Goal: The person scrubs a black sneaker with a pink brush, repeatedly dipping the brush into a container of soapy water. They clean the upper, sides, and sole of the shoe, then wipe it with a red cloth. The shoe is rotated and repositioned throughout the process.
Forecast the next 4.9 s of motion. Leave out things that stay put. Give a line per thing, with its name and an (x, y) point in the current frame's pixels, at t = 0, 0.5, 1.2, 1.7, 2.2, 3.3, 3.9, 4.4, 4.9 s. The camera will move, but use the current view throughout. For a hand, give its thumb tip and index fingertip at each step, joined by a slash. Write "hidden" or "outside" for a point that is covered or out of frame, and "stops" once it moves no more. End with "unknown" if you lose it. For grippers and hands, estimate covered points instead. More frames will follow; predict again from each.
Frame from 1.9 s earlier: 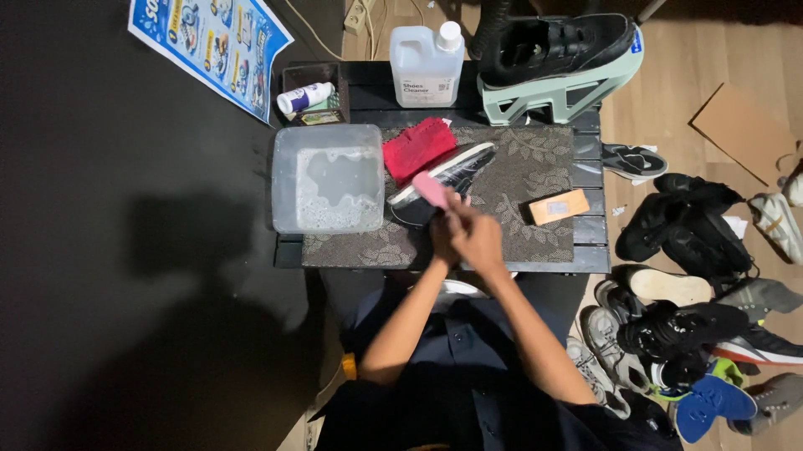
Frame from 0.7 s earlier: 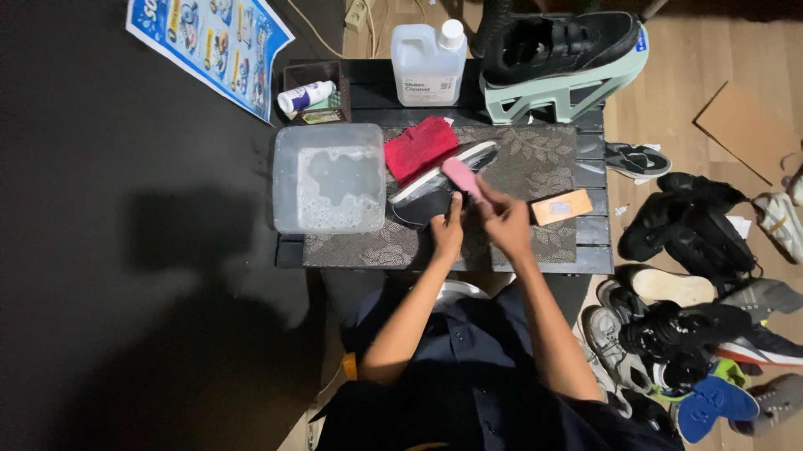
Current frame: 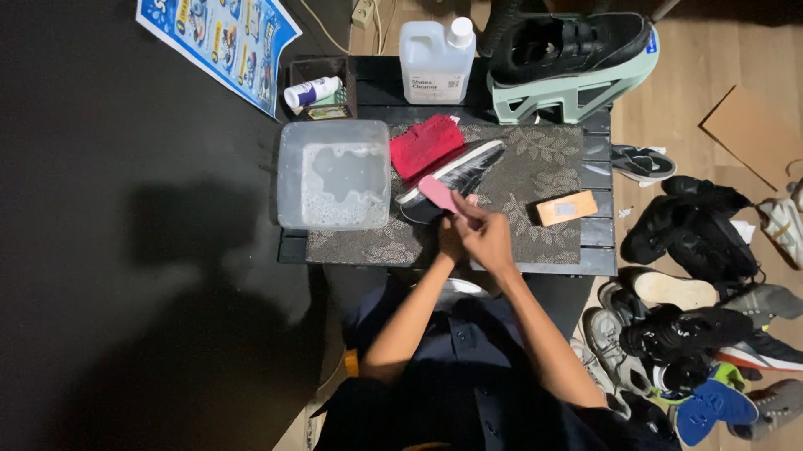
black sneaker with white sole: (450, 182) (446, 185) (442, 199) stops
pink scrub brush: (440, 195) (465, 175) (488, 222) (464, 254) (460, 242) (463, 222) (453, 254) (479, 190) (489, 184)
left hand: (468, 202)/(471, 207) (464, 206)/(468, 202) (439, 171)/(431, 184) (443, 169)/(436, 181) (451, 169)/(442, 168) stops
right hand: (458, 220)/(453, 197) (482, 193)/(476, 178) (509, 225)/(502, 214) (488, 264)/(476, 249) (472, 253)/(467, 236) (477, 235)/(473, 214) (470, 268)/(462, 251) (495, 208)/(487, 195) (496, 198)/(494, 190)

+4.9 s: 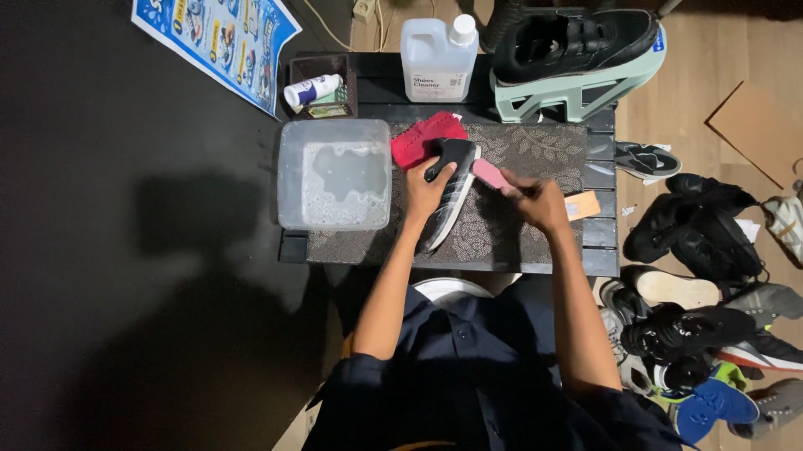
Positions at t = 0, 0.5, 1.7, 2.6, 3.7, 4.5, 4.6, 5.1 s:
pink scrub brush: (493, 177) (489, 195) (500, 173) (497, 177) (504, 170) (494, 175) (498, 167) (464, 235)
right hand: (500, 192)/(499, 183) (502, 203)/(502, 187) (501, 185)/(506, 169) (502, 195)/(503, 174) (505, 190)/(507, 175) (504, 184)/(502, 176) (508, 177)/(506, 167) (479, 243)/(473, 225)

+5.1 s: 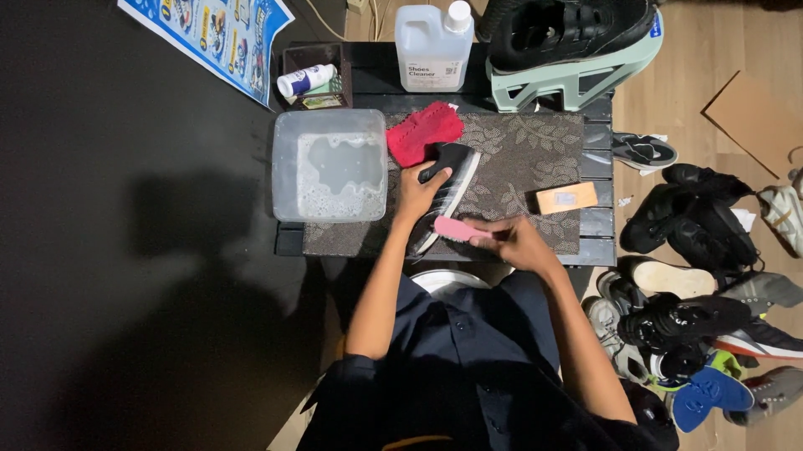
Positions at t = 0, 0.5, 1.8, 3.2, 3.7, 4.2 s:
pink scrub brush: (458, 231) (467, 220) (458, 234) (474, 207) (491, 166) (493, 170)
right hand: (473, 239)/(467, 221) (482, 237)/(475, 223) (472, 248)/(470, 239) (494, 217)/(486, 208) (499, 182)/(497, 170) (499, 190)/(501, 181)

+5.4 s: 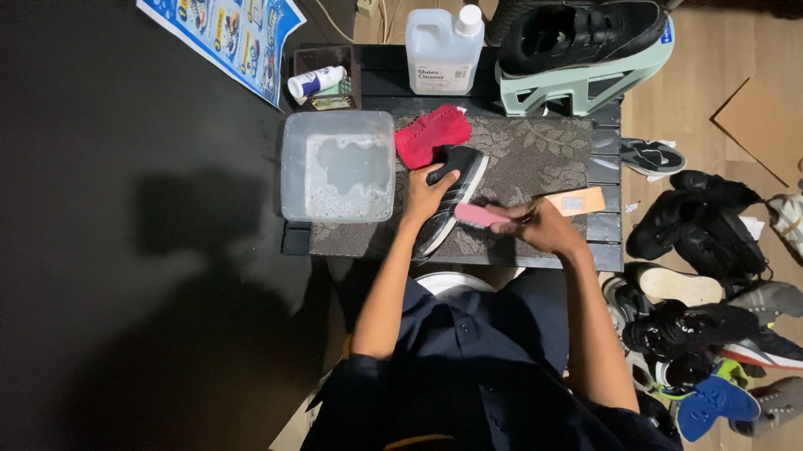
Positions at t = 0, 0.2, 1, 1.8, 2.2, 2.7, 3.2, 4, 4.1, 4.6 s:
pink scrub brush: (478, 215) (492, 194) (481, 218) (478, 220) (487, 206) (502, 172) (507, 171) (504, 161) (500, 174) (507, 157)
right hand: (494, 228)/(490, 213) (500, 215)/(498, 206) (486, 236)/(492, 232) (499, 232)/(492, 216) (496, 215)/(499, 214) (510, 188)/(510, 172) (520, 184)/(515, 173) (511, 172)/(513, 164) (506, 185)/(510, 172) (507, 167)/(519, 160)

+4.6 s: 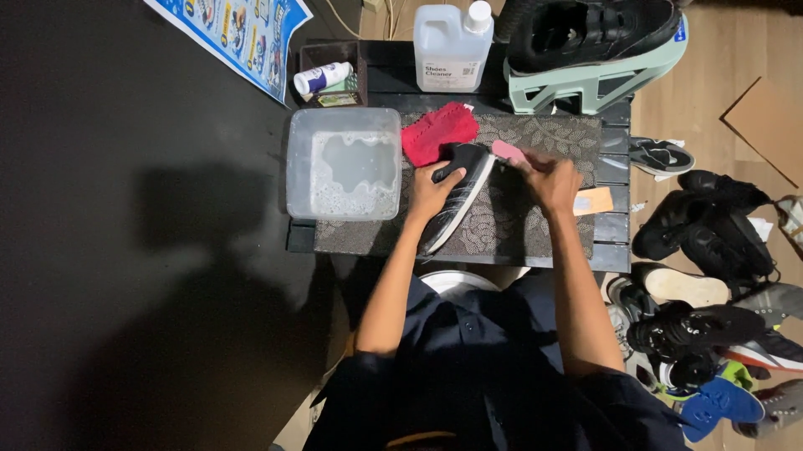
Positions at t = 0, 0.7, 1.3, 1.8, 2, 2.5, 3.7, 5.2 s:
pink scrub brush: (511, 154) (470, 232) (485, 210) (466, 230) (450, 249) (507, 161) (501, 183) (510, 169)
right hand: (511, 164)/(522, 157) (489, 240)/(486, 236) (499, 230)/(498, 222) (486, 247)/(481, 237) (468, 261)/(465, 251) (512, 177)/(528, 198) (510, 194)/(510, 182) (521, 184)/(521, 178)

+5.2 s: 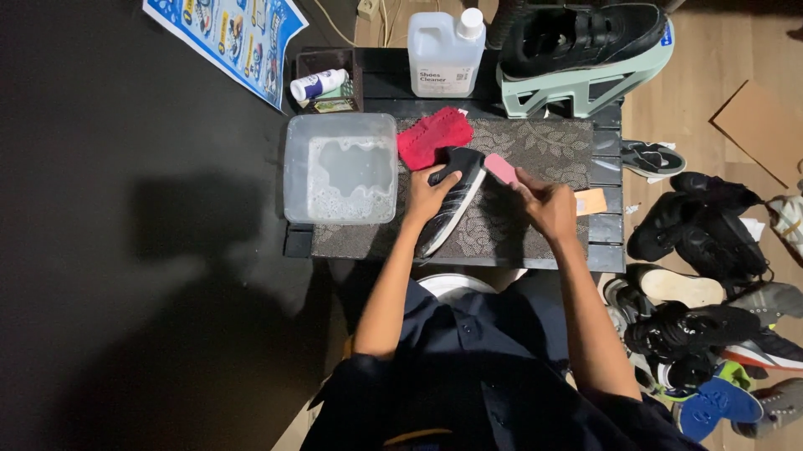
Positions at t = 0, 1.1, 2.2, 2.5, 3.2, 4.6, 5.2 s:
pink scrub brush: (503, 172) (483, 204) (491, 183) (454, 248) (492, 191) (499, 170) (451, 239)
right hand: (514, 187)/(514, 180) (495, 215)/(494, 209) (501, 195)/(500, 190) (474, 259)/(467, 245) (504, 203)/(503, 192) (512, 184)/(516, 170) (467, 250)/(468, 232)

